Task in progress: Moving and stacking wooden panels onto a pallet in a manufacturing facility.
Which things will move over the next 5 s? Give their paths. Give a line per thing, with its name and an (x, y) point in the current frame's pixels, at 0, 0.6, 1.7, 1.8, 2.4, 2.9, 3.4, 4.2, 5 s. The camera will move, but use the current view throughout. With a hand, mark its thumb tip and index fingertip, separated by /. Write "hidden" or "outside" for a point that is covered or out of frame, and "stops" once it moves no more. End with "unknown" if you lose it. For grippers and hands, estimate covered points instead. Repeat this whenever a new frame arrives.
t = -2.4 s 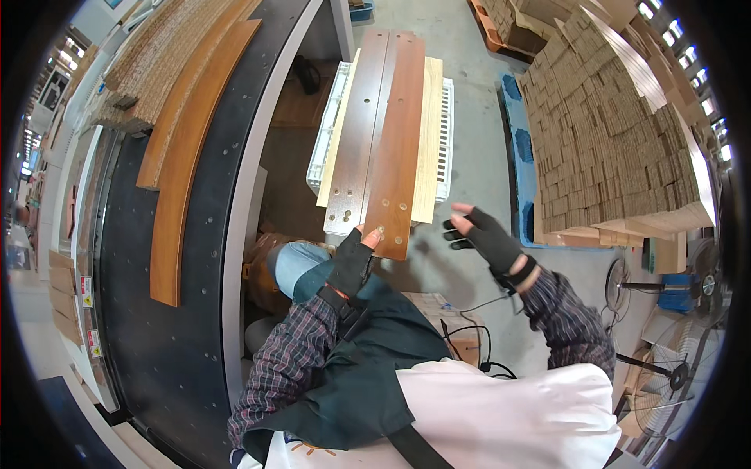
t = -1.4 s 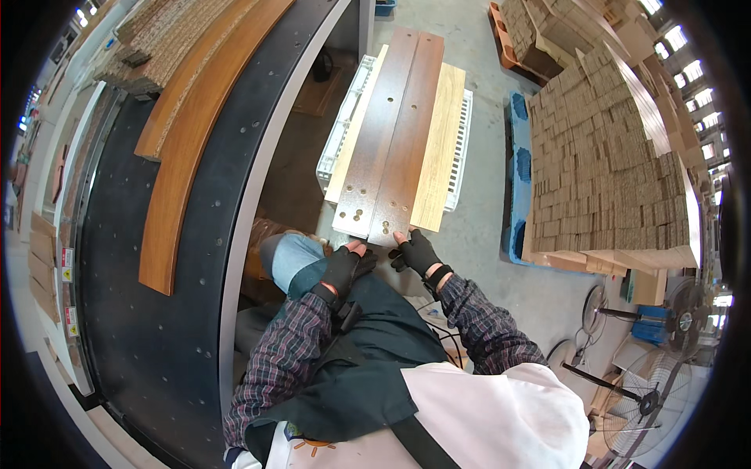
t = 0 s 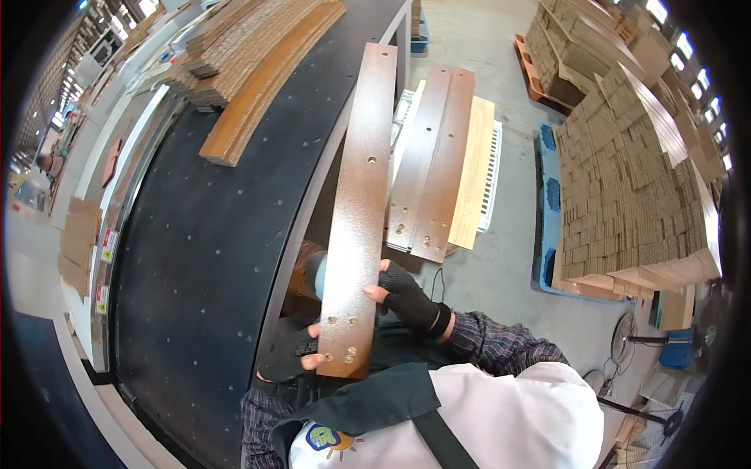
brown drilled wooden panel: (363, 199) (414, 168) (425, 153) (426, 152) (426, 153) (422, 149) (423, 148) (409, 156) (409, 156)
left hand: (324, 360)/(340, 326) (369, 271)/(370, 248) (388, 249)/(374, 238) (388, 248)/(376, 236) (393, 243)/(388, 235) (394, 257)/(381, 219) (397, 255)/(382, 218) (356, 293)/(347, 271) (306, 419)/(294, 410)
right hand: (366, 290)/(362, 275) (406, 224)/(407, 218) (472, 233)/(464, 235) (472, 233)/(465, 236) (476, 233)/(470, 235) (447, 243)/(435, 252) (440, 239)/(435, 247) (462, 404)/(461, 389) unknown

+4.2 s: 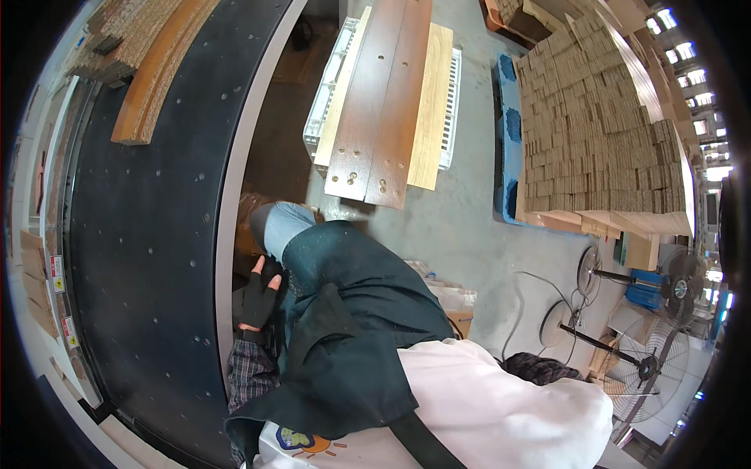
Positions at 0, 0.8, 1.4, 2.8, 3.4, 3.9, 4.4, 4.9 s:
brown wooden panel with drilled holes: hidden hidden hidden hidden hidden (68, 232) (68, 232) (94, 205)
left hand: (323, 250)/(311, 224) (291, 384)/(277, 375) (342, 419)/(343, 410) (304, 419)/(301, 415) (283, 379)/(267, 373) (270, 386)/(252, 363) (140, 373)/(123, 362) (101, 320)/(103, 321)

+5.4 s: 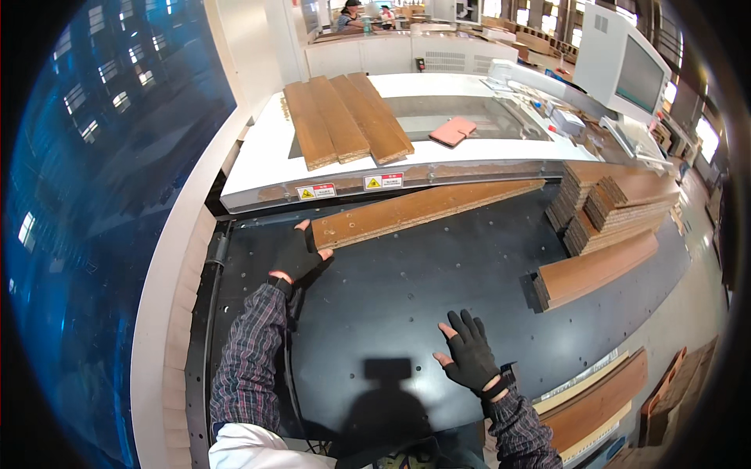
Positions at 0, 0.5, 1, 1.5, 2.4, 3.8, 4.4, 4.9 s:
brown wooden panel with drilled holes: (432, 206) (453, 230) (423, 349) (423, 395) (481, 367) (458, 377) stops
plain brown wooden panel: (602, 265) (602, 265) (602, 265) (602, 265) (602, 265) (538, 300) (539, 306) (477, 300)
plain brown wooden panel: hidden hidden hidden hidden hidden (573, 373) (573, 373) (595, 344)
left hand: (327, 250)/(308, 222) (366, 303)/(353, 267) (279, 435)/(270, 405) (270, 458)/(261, 433) (402, 383)/(412, 312) (389, 342)/(397, 284) (357, 342)/(374, 269) (301, 339)/(311, 292)
right hand: (438, 355)/(446, 323) (430, 353)/(439, 324) (400, 399)/(378, 354) (395, 433)/(374, 396) (455, 399)/(467, 352) (457, 399)/(469, 352) (433, 338)/(438, 302) (463, 336)/(471, 307)

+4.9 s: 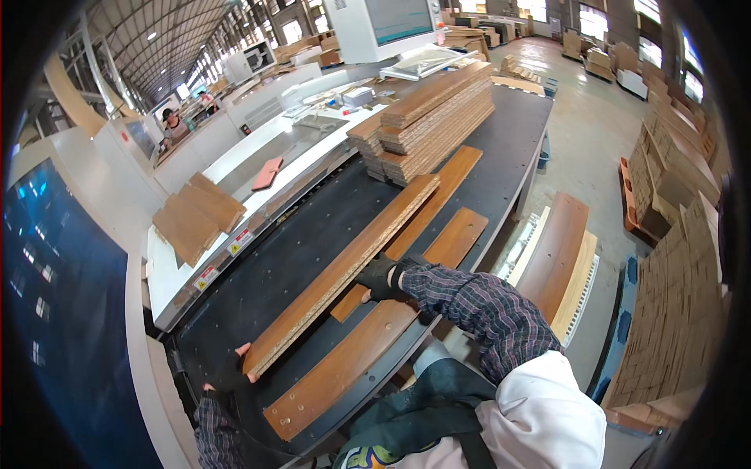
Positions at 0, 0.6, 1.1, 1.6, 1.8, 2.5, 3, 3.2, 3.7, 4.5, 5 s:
plain brown wooden panel: (343, 270) (351, 252) (327, 279) (311, 284) (287, 278) (279, 292) (287, 271) (287, 274) hidden hidden hidden
plain brown wooden panel: hidden hidden hidden (325, 302) (310, 307) (304, 320) (301, 291) (302, 288) (304, 311) (293, 293) (278, 277)
plain brown wooden panel: (413, 227) (413, 224) (448, 177) stops
left hand: (256, 379)/(243, 345) (277, 345)/(273, 309) (253, 384)/(245, 347) (255, 376)/(240, 351) (230, 360)/(221, 348) (231, 351)/(228, 341) (237, 363)/(231, 346) (234, 370)/(223, 352) (266, 386)/(244, 356) (246, 362)/(231, 328) (242, 309)/(240, 307)
right hand: (363, 301)/(356, 278) (369, 295)/(354, 269) (420, 232)/(408, 216) (405, 251)/(399, 242) (398, 254)/(391, 243) (334, 306)/(314, 285) (307, 281)/(296, 265) (304, 274)/(274, 256) (352, 294)/(318, 272) (360, 233)/(373, 204) (379, 213)/(388, 203)

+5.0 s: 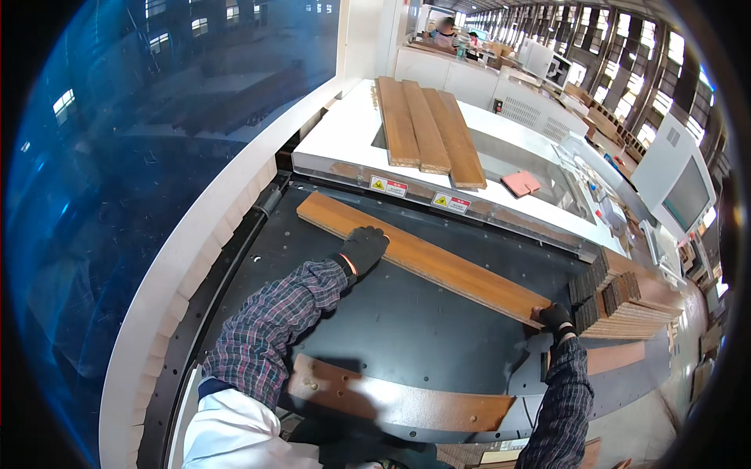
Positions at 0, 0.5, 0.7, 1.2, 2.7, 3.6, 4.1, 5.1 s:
brown wooden panel with drilled holes: (434, 409) (434, 409) (434, 409) (434, 409) (434, 409) (434, 409) (434, 409) (457, 393)
plain brown wooden panel: (428, 259) (404, 214) (391, 209) (397, 209) (370, 204) (383, 208) (327, 214) (327, 214)
left hand: (376, 246)/(377, 243) (328, 217)/(321, 195) (336, 215)/(325, 193) (340, 216)/(340, 203) (346, 205)/(342, 206) (336, 207)/(337, 207) (315, 262)/(321, 253) (345, 396)/(365, 361)
right hand: (533, 311)/(543, 311) (493, 262)/(495, 262) (495, 252)/(496, 252) (502, 241)/(502, 239) (471, 234)/(467, 242) (455, 246)/(458, 246) (501, 427)/(510, 405) (463, 411)/(477, 381)

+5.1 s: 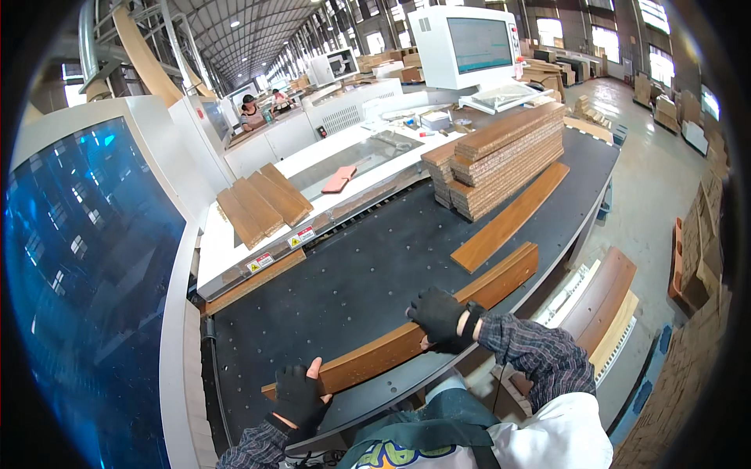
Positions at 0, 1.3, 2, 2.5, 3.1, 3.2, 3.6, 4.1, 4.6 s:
brown wooden panel with drilled holes: (411, 338) (438, 343) (428, 349) (417, 347) (400, 320) stops
brown wooden panel with drilled holes: hidden hidden hidden hidden (406, 360) (406, 360) (408, 356) (417, 358) (435, 343)
left hand: (334, 399)/(318, 365) (331, 416)/(315, 403) (335, 413)/(320, 400) (334, 410)/(327, 371) (313, 381)/(313, 337) (312, 376)/(312, 335) (344, 416)/(333, 373) (347, 423)/(342, 382) (326, 401)/(336, 383)
right hand: (429, 345)/(414, 318) (435, 358)/(426, 341) (437, 361)/(423, 337) (433, 355)/(420, 326) (427, 328)/(405, 292) (422, 322)/(400, 288) (421, 324)/(398, 291) (450, 351)/(441, 314) (448, 340)/(453, 323)

